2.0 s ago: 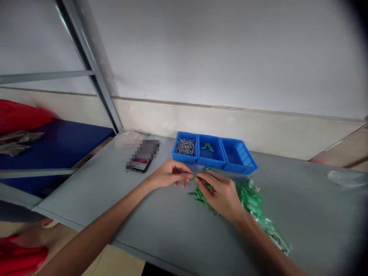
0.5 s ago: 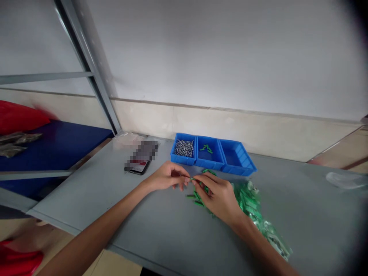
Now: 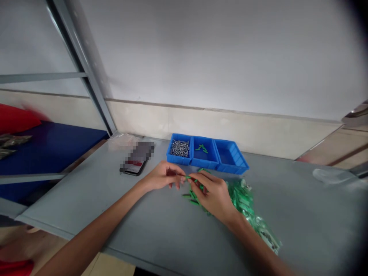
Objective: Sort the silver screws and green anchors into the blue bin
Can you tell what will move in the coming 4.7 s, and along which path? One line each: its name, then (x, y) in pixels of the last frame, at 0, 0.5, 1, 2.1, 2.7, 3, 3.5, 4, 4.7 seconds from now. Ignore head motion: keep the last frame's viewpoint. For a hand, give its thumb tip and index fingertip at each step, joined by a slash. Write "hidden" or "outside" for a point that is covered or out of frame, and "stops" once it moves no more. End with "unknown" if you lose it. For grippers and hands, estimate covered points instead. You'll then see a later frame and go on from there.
green plastic anchor: (187, 178) (188, 177) (188, 176) (187, 178) (190, 173) (193, 171) (188, 174) hidden hidden
left hand: (187, 180)/(187, 180) (186, 180)/(190, 179) (189, 178)/(191, 181) (189, 181)/(193, 175) (186, 172)/(192, 174) (187, 175)/(191, 173) (188, 177)/(189, 179) (187, 198)/(188, 192) (188, 176)/(187, 178)
right hand: (193, 180)/(188, 178) (194, 180)/(187, 177) (193, 180)/(187, 178) (192, 181)/(185, 178) (195, 177)/(189, 173) (197, 174)/(194, 172) (195, 176)/(190, 174) (226, 157)/(231, 139) (204, 171)/(199, 167)

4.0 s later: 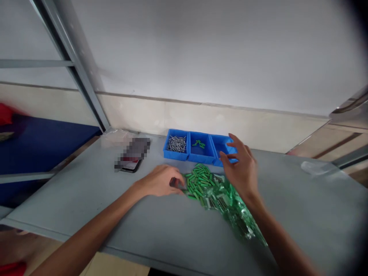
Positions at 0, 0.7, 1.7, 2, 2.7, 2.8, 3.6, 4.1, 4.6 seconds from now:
left hand: (184, 194)/(185, 188) (185, 172)/(184, 174) (186, 173)/(188, 172) (186, 174)/(189, 174) (187, 172)/(188, 171) (187, 172)/(188, 170) (181, 174)/(183, 174) (187, 171)/(185, 170) (185, 168)/(188, 166)
right hand: (222, 152)/(227, 134) (201, 166)/(196, 162) (192, 175)/(187, 171) (193, 175)/(186, 172) (192, 175)/(188, 173) (192, 176)/(188, 174) (211, 158)/(207, 153) (190, 170)/(186, 171) (192, 170)/(191, 166)

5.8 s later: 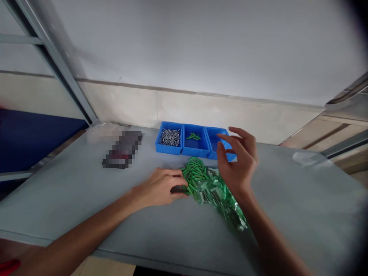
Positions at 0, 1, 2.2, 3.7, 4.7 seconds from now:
green plastic anchor: hidden (180, 174) (181, 165) hidden hidden
left hand: (187, 194)/(187, 187) (177, 175)/(184, 174) (179, 165)/(178, 165) (175, 176)/(185, 176) (182, 172)/(182, 173)
right hand: (219, 144)/(214, 135) (195, 160)/(188, 158) (184, 168)/(180, 170) (216, 147)/(215, 139) (199, 160)/(194, 157)

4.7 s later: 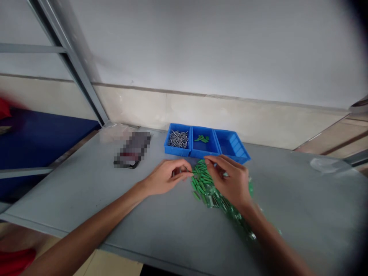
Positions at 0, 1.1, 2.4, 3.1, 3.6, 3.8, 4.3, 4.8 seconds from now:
green plastic anchor: (194, 173) (191, 170) (191, 168) (199, 143) stops
left hand: (192, 175)/(192, 176) (190, 167)/(184, 168) (190, 168)/(193, 168) (185, 174)/(191, 171) (185, 173)/(189, 173) (185, 173)/(191, 169) (188, 172)/(201, 162) (190, 176)/(200, 165)
right hand: (209, 163)/(204, 160) (194, 174)/(190, 172) (196, 173)/(191, 167) (220, 139)/(221, 126) (217, 158)/(212, 153) (215, 160)/(209, 154) (192, 173)/(189, 173) (194, 170)/(191, 172)

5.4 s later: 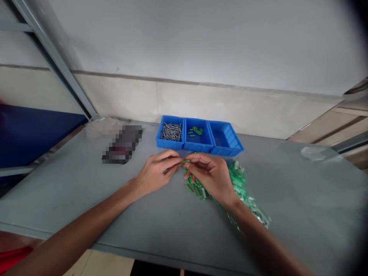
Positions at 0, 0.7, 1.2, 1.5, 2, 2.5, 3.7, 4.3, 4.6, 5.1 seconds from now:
green plastic anchor: (186, 161) (183, 164) (181, 160) (210, 141) hidden hidden hidden hidden hidden hidden
left hand: (179, 164)/(186, 163) (177, 163)/(185, 161) (179, 161)/(184, 159) (183, 168)/(186, 163) (188, 184)/(194, 181) (188, 185)/(191, 186) (181, 164)/(185, 161) (181, 162)/(184, 160) (182, 163)/(184, 161) (182, 165)/(185, 164)
right hand: (186, 165)/(184, 161) (185, 168)/(179, 163) (187, 162)/(184, 160) (211, 149)/(208, 138) (221, 143)/(215, 137) (213, 147)/(206, 143) (191, 167)/(184, 165) stops

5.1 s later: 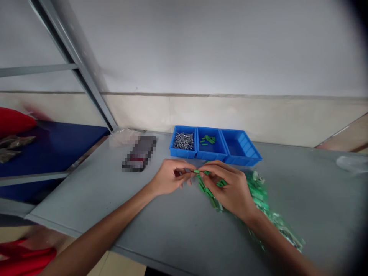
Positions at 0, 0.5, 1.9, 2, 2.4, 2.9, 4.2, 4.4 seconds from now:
green plastic anchor: (197, 172) (199, 173) (197, 169) (196, 170) (216, 135) hidden hidden hidden
green plastic anchor: hidden hidden hidden hidden hidden (208, 183) (198, 168) (200, 173)
left hand: (197, 175)/(200, 174) (196, 176)/(200, 175) (195, 169)/(196, 169) (194, 169)/(195, 170) (196, 169)/(196, 172) (199, 185)/(205, 181) (200, 176)/(197, 176) (199, 176)/(198, 178)
right hand: (206, 174)/(200, 173) (205, 172)/(200, 168) (203, 172)/(197, 170) (203, 174)/(197, 171) (225, 141)/(220, 134) (216, 185)/(213, 188) (202, 166)/(200, 166) (203, 172)/(202, 172)

